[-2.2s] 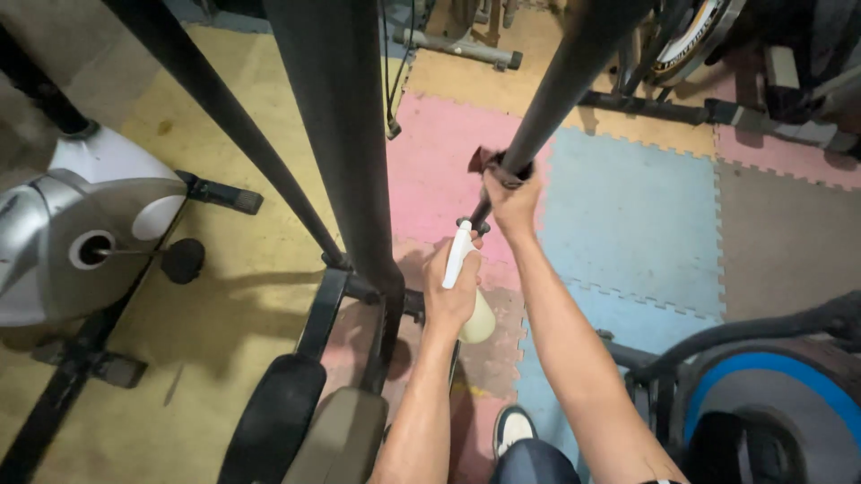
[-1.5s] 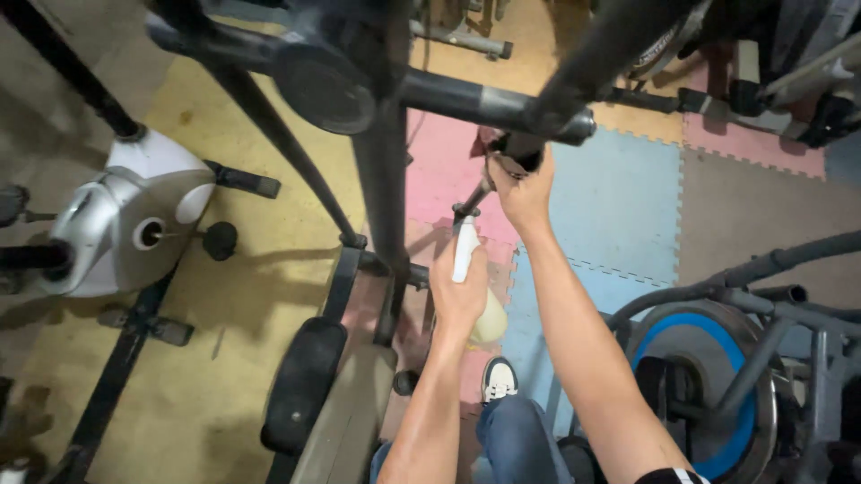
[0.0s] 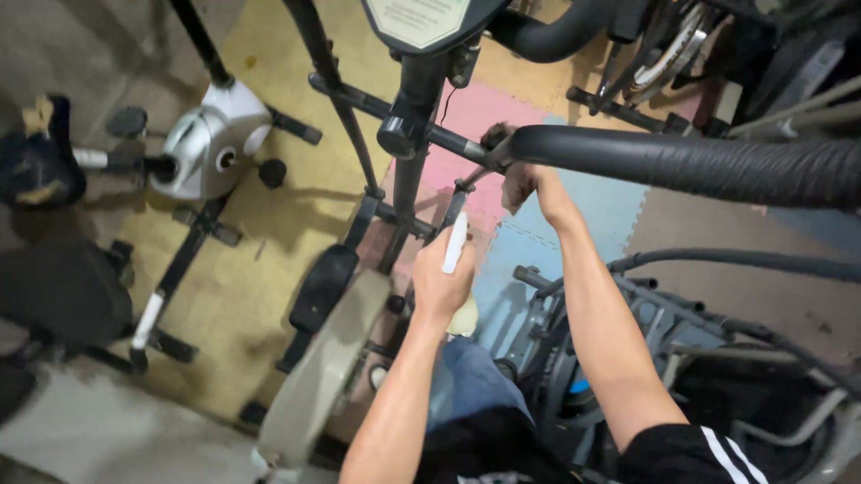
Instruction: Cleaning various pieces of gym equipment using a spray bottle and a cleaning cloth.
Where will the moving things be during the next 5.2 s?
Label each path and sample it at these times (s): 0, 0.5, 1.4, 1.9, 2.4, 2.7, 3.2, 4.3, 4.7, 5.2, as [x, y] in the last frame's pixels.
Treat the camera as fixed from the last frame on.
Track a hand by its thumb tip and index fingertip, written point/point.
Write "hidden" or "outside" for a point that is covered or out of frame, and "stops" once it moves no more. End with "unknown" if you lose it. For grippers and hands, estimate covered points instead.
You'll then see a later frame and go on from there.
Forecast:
pale yellow spray bottle with white trigger: [460, 280] [484, 260] [493, 254] [469, 277] [449, 296] [453, 289] [434, 267] [460, 298] [430, 352] [439, 386]
brown patterned cleaning cloth: [511, 172] [495, 150] [515, 175] [538, 185] [513, 153] [487, 172] [451, 196] [458, 186] [461, 254] [503, 343]
left hand: [466, 243]/[467, 235] [483, 222]/[480, 216] [494, 221]/[492, 212] [478, 245]/[482, 230] [459, 265]/[463, 238] [462, 256]/[467, 232] [439, 238]/[438, 215] [463, 267]/[463, 257] [443, 320]/[451, 304] [460, 359]/[471, 340]
right hand: [521, 167]/[513, 182] [502, 137]/[501, 149] [535, 174]/[524, 165] [532, 190]/[545, 167] [485, 172]/[492, 175] [487, 178]/[495, 161] [451, 211]/[457, 169] [458, 205]/[455, 159] [476, 271]/[480, 234] [509, 360]/[515, 334]

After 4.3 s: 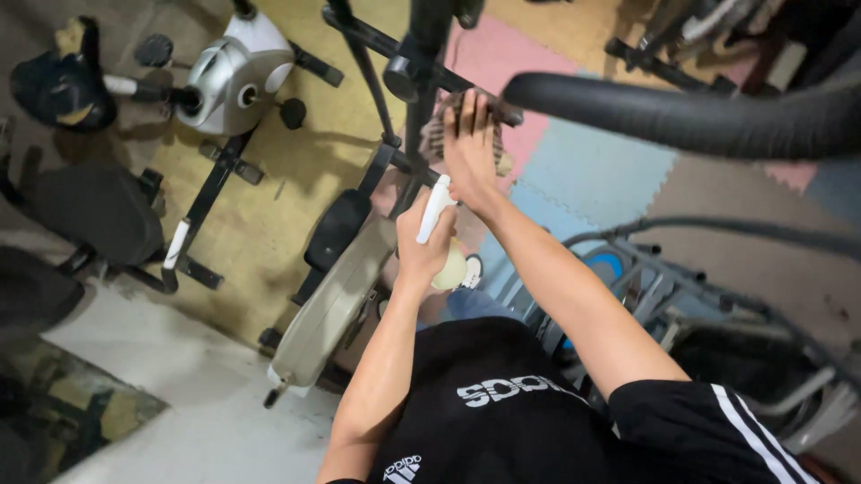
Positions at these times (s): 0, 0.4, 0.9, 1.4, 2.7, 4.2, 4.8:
pale yellow spray bottle with white trigger: [443, 238] [411, 284] [420, 318] [531, 310] [618, 326] [620, 284] [623, 281]
brown patterned cleaning cloth: [457, 132] [456, 201] [491, 289] [580, 312] [653, 365] [675, 281] [654, 287]
left hand: [448, 208]/[450, 199] [426, 257]/[435, 243] [441, 295]/[454, 280] [563, 304]/[566, 297] [648, 332]/[641, 327] [637, 286]/[638, 285] [638, 282]/[640, 283]
right hand: [457, 151]/[457, 103] [469, 218]/[477, 182] [495, 306]/[504, 283] [573, 318]/[585, 309] [643, 360]/[665, 365] [667, 275]/[691, 283] [637, 278]/[668, 270]

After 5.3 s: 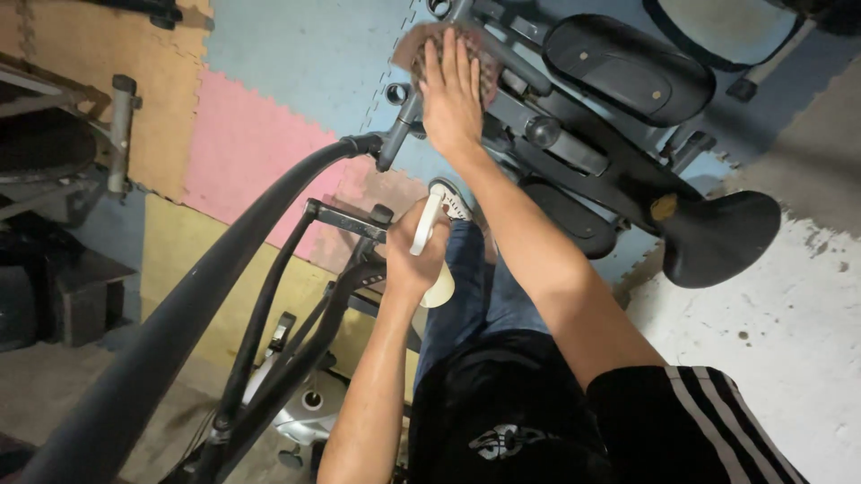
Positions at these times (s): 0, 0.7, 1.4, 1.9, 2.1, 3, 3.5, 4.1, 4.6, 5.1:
pale yellow spray bottle with white trigger: [432, 251] [405, 253] [414, 242] [414, 242] [428, 239] [500, 237] [530, 244] [667, 293] [662, 285] [668, 254]
brown patterned cleaning cloth: [444, 62] [401, 129] [469, 140] [505, 168] [566, 185] [553, 134] [594, 162] [701, 317] [751, 266] [714, 218]
left hand: [441, 221]/[444, 210] [411, 221]/[412, 201] [421, 218]/[429, 203] [423, 216]/[432, 200] [439, 216]/[450, 203] [513, 218]/[524, 206] [540, 226]/[552, 209] [699, 280]/[697, 271] [689, 277]/[684, 265] [685, 237]/[694, 211]
right hand: [432, 91]/[428, 45] [407, 141]/[415, 105] [479, 127]/[471, 115] [502, 162]/[512, 140] [569, 178]/[564, 167] [558, 137]/[566, 116] [606, 155]/[600, 151] [721, 324]/[724, 314] [770, 270]/[778, 262] [698, 225]/[703, 202]

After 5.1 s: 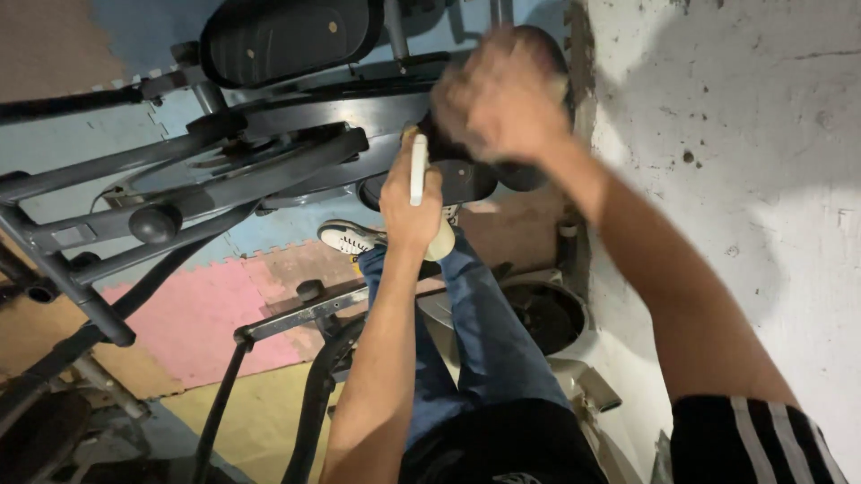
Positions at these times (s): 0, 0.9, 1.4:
pale yellow spray bottle with white trigger: [429, 202] [381, 222] [378, 224]
brown patterned cleaning cloth: [484, 97] [443, 109] [411, 60]
left hand: [428, 169]/[413, 134] [366, 195]/[358, 160] [360, 201]/[354, 166]
right hand: [474, 119]/[458, 90] [419, 107]/[425, 109] [423, 71]/[421, 71]

